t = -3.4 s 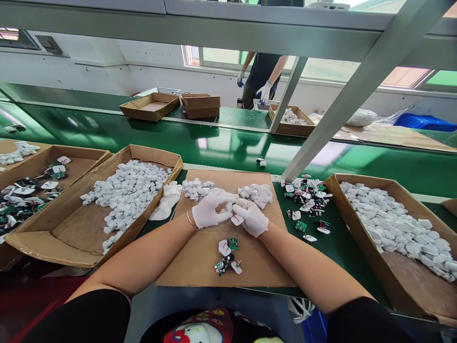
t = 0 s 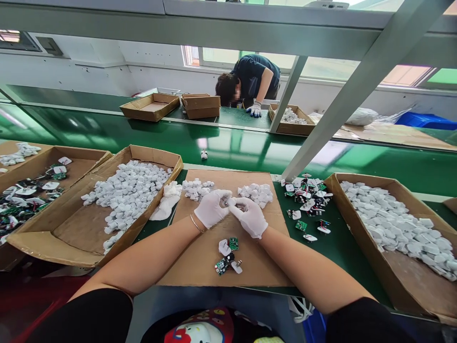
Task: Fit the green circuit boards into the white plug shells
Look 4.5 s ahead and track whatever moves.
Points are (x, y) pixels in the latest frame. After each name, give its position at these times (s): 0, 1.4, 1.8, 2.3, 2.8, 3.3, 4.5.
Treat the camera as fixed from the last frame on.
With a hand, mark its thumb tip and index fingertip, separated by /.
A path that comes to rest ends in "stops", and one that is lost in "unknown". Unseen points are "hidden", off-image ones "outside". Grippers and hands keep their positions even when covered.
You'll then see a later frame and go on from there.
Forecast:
green circuit board with wired white plate: (230, 202) (243, 170) (245, 164) (219, 162) stops
small white plug shell: (226, 202) hidden hidden (214, 162) stops
left hand: (231, 207)/(231, 195) (238, 162)/(236, 157) (239, 163)/(236, 158) (218, 185)/(217, 185) (227, 194)/(230, 191) (228, 195)/(232, 190) (232, 197)/(233, 188)
right hand: (229, 204)/(227, 204) (249, 188)/(249, 184) (249, 189)/(248, 189) (244, 195)/(241, 189) (241, 199)/(239, 195) (249, 189)/(245, 186) (236, 199)/(235, 195)

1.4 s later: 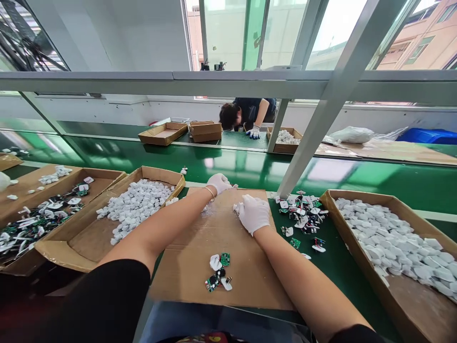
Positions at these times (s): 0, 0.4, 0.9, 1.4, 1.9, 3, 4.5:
green circuit board with wired white plate: (233, 187) (238, 181) (125, 167) stops
green circuit board with wired white plate: (211, 283) (211, 283) (211, 283) (211, 283) (211, 283) (211, 283) (224, 233)
dark circuit board with wires: (220, 273) (220, 273) (220, 273) (220, 273) (220, 273) (220, 273) (228, 248)
left hand: (233, 180)/(231, 176) (235, 181)/(233, 177) (215, 201)/(215, 202) (223, 210)/(227, 207) (224, 211)/(228, 206) (226, 213)/(228, 205) (230, 244)/(228, 242)
right hand: (242, 205)/(244, 201) (243, 205)/(242, 205) (238, 211)/(235, 205) (235, 215)/(234, 211) (243, 205)/(240, 202) (230, 215)/(228, 210) unknown

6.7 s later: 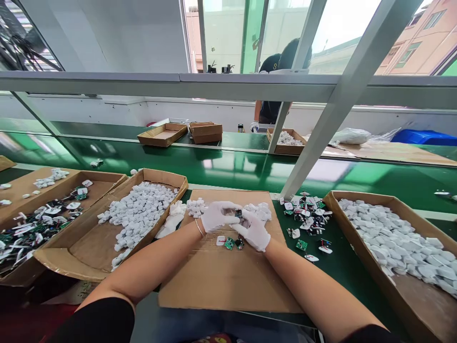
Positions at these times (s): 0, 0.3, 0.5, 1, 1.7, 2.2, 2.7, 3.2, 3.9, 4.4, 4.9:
green circuit board with wired white plate: (239, 214) (223, 208) (226, 213) (231, 219) (232, 219) (228, 216) (230, 218) (231, 220) stops
left hand: (239, 220)/(242, 210) (227, 211)/(229, 207) (227, 219)/(230, 213) (230, 226)/(235, 219) (232, 227)/(235, 217) (229, 223)/(231, 213) (229, 225)/(232, 215) (229, 227)/(233, 217) (231, 228)/(234, 216) stops
right hand: (231, 224)/(232, 221) (238, 218)/(239, 211) (239, 216)/(239, 208) (244, 211)/(240, 207) (239, 216)/(239, 212) (241, 215)/(243, 212) (239, 217)/(239, 209) (236, 221)/(235, 213) stops

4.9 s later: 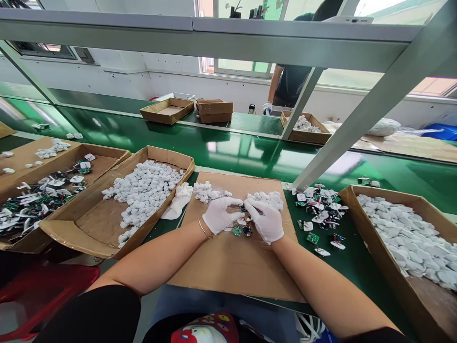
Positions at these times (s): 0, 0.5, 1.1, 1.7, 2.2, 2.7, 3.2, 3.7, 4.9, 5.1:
green circuit board with wired white plate: (243, 208) (240, 207) (239, 204) (239, 215) (237, 218) (235, 220) (238, 224) (238, 222) (241, 224) (239, 219)
small white plug shell: hidden (244, 204) (243, 203) (244, 217) (237, 218) (230, 219) (233, 223) (233, 221) (236, 221) (242, 219)
left hand: (243, 214)/(243, 204) (243, 212)/(245, 205) (242, 210)/(243, 202) (244, 220)/(245, 211) (247, 236)/(252, 221) (244, 228)/(253, 214) (249, 237)/(251, 219) (248, 233)/(254, 217) (248, 228)/(256, 214) (247, 226)/(250, 213)
right hand: (247, 205)/(244, 201) (247, 210)/(239, 204) (247, 210)/(241, 201) (242, 218)/(236, 213) (235, 226)/(242, 225) (238, 218)/(236, 220) (240, 228)/(239, 230) (239, 226)/(236, 222) (244, 225)/(239, 222) (245, 218)/(241, 221)

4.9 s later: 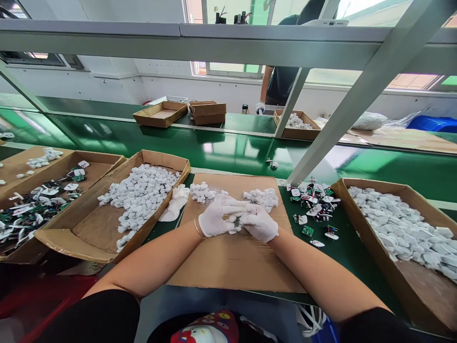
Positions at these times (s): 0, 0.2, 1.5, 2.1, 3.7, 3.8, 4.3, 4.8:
green circuit board with wired white plate: (237, 221) (235, 216) (232, 213) (232, 216) (238, 217) (240, 218) (241, 215) (240, 213)
left hand: (244, 225)/(251, 211) (243, 223)/(246, 210) (239, 220)/(242, 209) (241, 216)/(241, 214) (248, 225)/(240, 219) (247, 226)/(242, 216) (245, 226)/(243, 209) (242, 223)/(247, 203)
right hand: (240, 222)/(235, 220) (240, 216)/(237, 218) (236, 212)/(236, 219) (240, 213)/(239, 226) (236, 219)/(238, 224) (240, 214)/(240, 226) (239, 213)/(241, 225) unknown

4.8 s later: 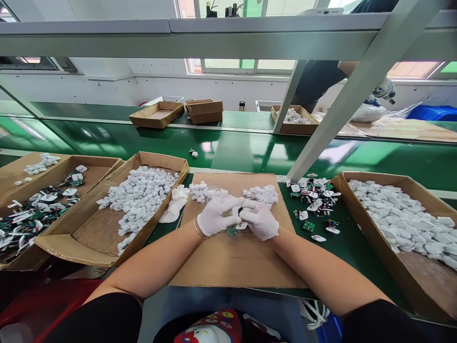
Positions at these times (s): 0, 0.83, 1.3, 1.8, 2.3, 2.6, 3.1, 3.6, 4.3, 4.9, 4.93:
left hand: (242, 222)/(247, 201) (240, 215)/(241, 200) (241, 222)/(239, 190) (246, 244)/(238, 190) (238, 220)/(243, 199) (241, 224)/(243, 206) (242, 219)/(247, 206) (243, 219)/(250, 210) (242, 220)/(245, 208) (241, 224)/(243, 207) (242, 225)/(244, 208)

